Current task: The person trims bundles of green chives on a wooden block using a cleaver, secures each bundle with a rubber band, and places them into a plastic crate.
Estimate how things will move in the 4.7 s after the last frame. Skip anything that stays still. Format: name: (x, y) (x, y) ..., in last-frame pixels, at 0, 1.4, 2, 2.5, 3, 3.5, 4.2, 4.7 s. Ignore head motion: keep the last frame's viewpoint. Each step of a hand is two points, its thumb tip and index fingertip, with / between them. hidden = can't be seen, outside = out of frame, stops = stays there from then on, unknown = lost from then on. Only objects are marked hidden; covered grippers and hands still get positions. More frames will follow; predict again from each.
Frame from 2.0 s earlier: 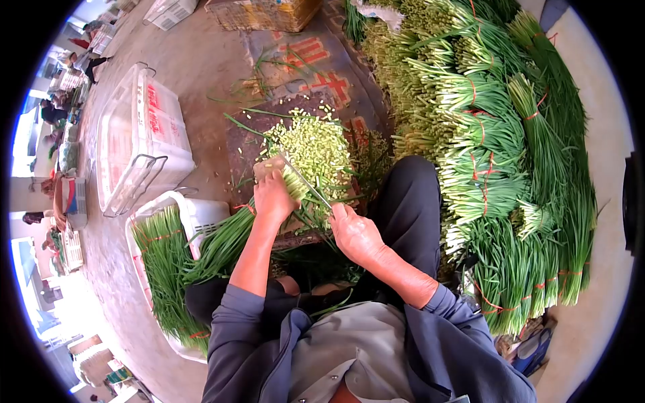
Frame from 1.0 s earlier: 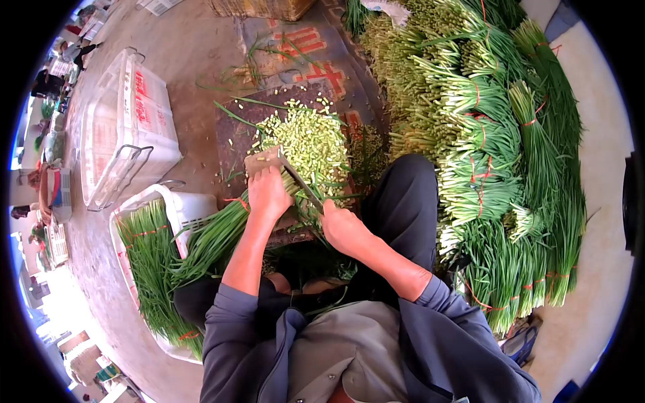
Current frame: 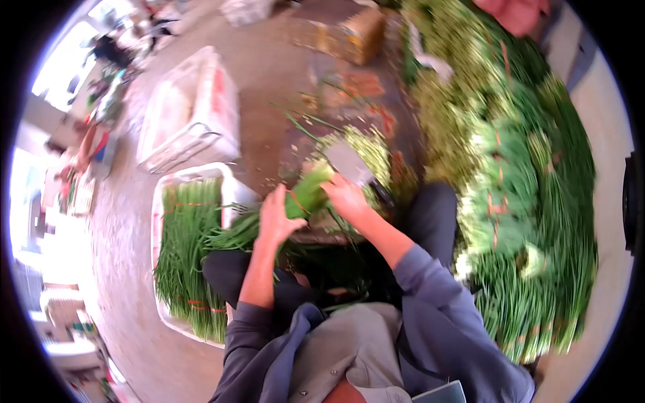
chive bundle tied with a red band: (282, 210) (229, 250) (229, 250) (255, 229) (251, 220) (226, 215) (212, 224) (223, 215)
steel cleaver with a black handle: (351, 166) (334, 169) (327, 187) stops
left hand: (304, 223)/(286, 187) (331, 363)/(327, 373) (319, 371)/(332, 352) (333, 281)/(328, 262) (263, 200)/(283, 183) (236, 208)/(246, 196) (225, 211)/(229, 199) (249, 211)/(258, 197)
right hand: (331, 196)/(326, 189) (348, 181)/(342, 171) (358, 44)/(365, 35) (308, 207)/(293, 185) (315, 235)/(317, 204) (283, 240)/(289, 232) (314, 272)/(316, 269) (280, 218)/(283, 198)

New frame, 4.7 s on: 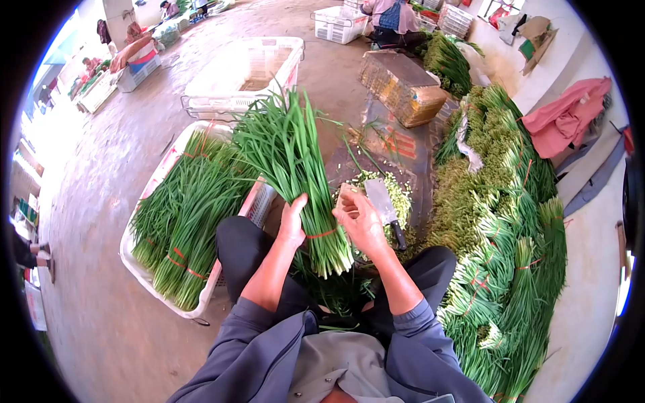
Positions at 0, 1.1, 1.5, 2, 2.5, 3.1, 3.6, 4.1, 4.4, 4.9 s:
chive bundle tied with a red band: (300, 181) (348, 196) (348, 197) (346, 202) (344, 194) (348, 189) (351, 189) (359, 198) (358, 196) (362, 202)
left hand: (303, 193)/(312, 187) (343, 226)/(340, 212) (345, 227)/(340, 212) (347, 230)/(338, 212) (350, 228)/(337, 211) (348, 230)/(328, 208) (347, 231)/(328, 212) (349, 233)/(333, 212) stops
right hand: (336, 213)/(344, 198) (383, 168)/(383, 160) (374, 192)/(372, 185) (346, 187)/(347, 180) (335, 197)/(338, 196) (320, 199)/(323, 183) (316, 184)/(319, 190) (397, 139)/(396, 146) (427, 121)/(419, 126) (407, 113)/(405, 120)

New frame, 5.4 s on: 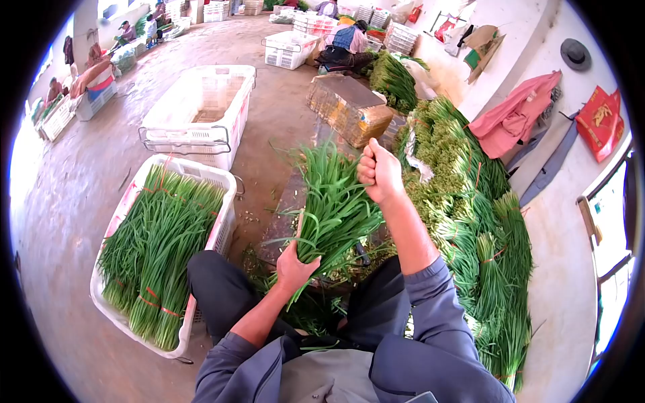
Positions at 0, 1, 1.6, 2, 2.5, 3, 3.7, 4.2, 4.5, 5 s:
chive bundle tied with a red band: (324, 222) (332, 229) (334, 230) (326, 227) (285, 223) (288, 224) (288, 228) (280, 225) (284, 226) (287, 223)
left hand: (317, 257)/(304, 237) (319, 263)/(308, 243) (319, 263)/(308, 244) (314, 256)/(301, 240) (279, 228)/(291, 223) (284, 233)/(288, 226) (285, 239)/(280, 229) (284, 240)/(277, 229) (287, 240)/(280, 230) (292, 243)/(286, 233)
right hand: (371, 140)/(368, 152) (367, 121)/(365, 134) (355, 130)/(350, 139) (395, 117)/(385, 122) (297, 239)/(319, 210) (309, 230)/(326, 215) (302, 245)/(305, 232) (295, 231)/(297, 227) (298, 225)/(297, 214) (305, 225)/(299, 218)

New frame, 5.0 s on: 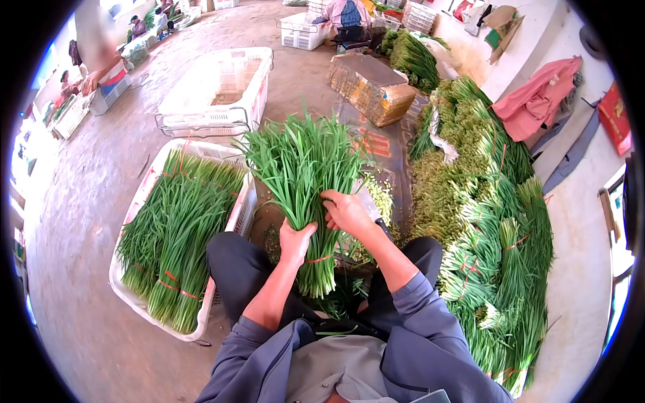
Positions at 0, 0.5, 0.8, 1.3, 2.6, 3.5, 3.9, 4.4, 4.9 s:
chive bundle tied with a red band: (308, 201) (312, 208) (309, 207) (310, 224) (311, 211) (317, 215) (316, 211) (299, 211) (305, 212)
left hand: (314, 223)/(307, 212) (317, 227)/(309, 216) (301, 208)/(315, 203) (306, 216)/(305, 209) (287, 208)/(306, 199) (313, 218)/(313, 211) (311, 216)/(305, 207) (282, 203)/(289, 198) (283, 205)/(299, 199)
right hand: (327, 204)/(322, 197) (341, 190)/(337, 192) (348, 232)/(346, 226) (309, 254)/(326, 227) (320, 214)/(323, 197) (330, 225)/(338, 211) (328, 216)/(336, 210) (389, 215)/(389, 213) (328, 235)/(337, 225)

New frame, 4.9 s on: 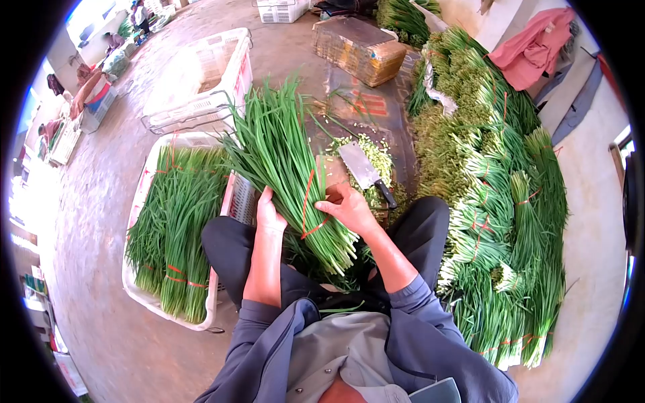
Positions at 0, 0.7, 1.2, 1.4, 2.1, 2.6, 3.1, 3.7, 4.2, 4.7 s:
chive bundle tied with a red band: (292, 183) (282, 180) (289, 182) (303, 185) (304, 184) (287, 191) (192, 182) (141, 232) (168, 232) (172, 220)
left hand: (270, 180)/(286, 171) (261, 179)/(273, 169) (267, 181)/(280, 172) (276, 179)/(294, 172) (288, 191)/(288, 184) (282, 186)/(287, 182) (213, 232)/(198, 190) (147, 274)/(128, 247) (165, 278)/(149, 259) (163, 268)/(160, 255)
right hand: (318, 205)/(328, 193) (351, 198)/(355, 192) (348, 185)/(355, 171) (313, 197)/(322, 180) (322, 192)/(325, 186) (308, 225)/(314, 196) (237, 174)/(231, 169) (140, 233)/(150, 226) (178, 260)/(176, 249) (217, 260)/(209, 245)

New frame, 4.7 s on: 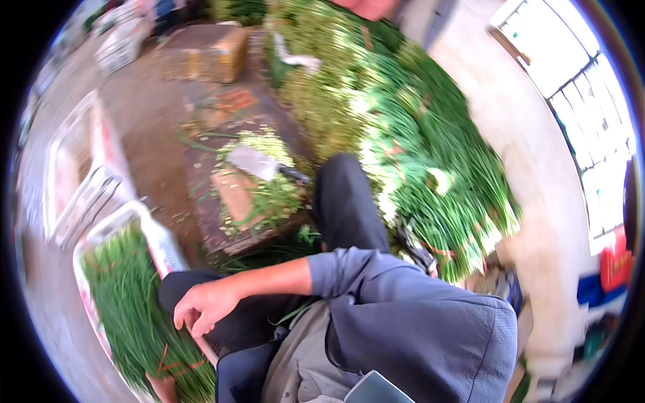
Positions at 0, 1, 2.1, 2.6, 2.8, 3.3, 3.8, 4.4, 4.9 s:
steel cleaver with a black handle: (258, 164) (258, 164) (258, 164) (258, 164) (259, 165) (276, 134) (278, 149) (263, 179) (241, 169)
chive bundle tied with a red band: (433, 136) (433, 136) hidden (241, 127) (217, 161) (220, 213) (218, 215) (213, 222) (210, 222)
left hand: (165, 370)/(154, 362) (158, 287)/(137, 280) unknown
right hand: (204, 335)/(187, 327) (428, 181)/(432, 172) unknown

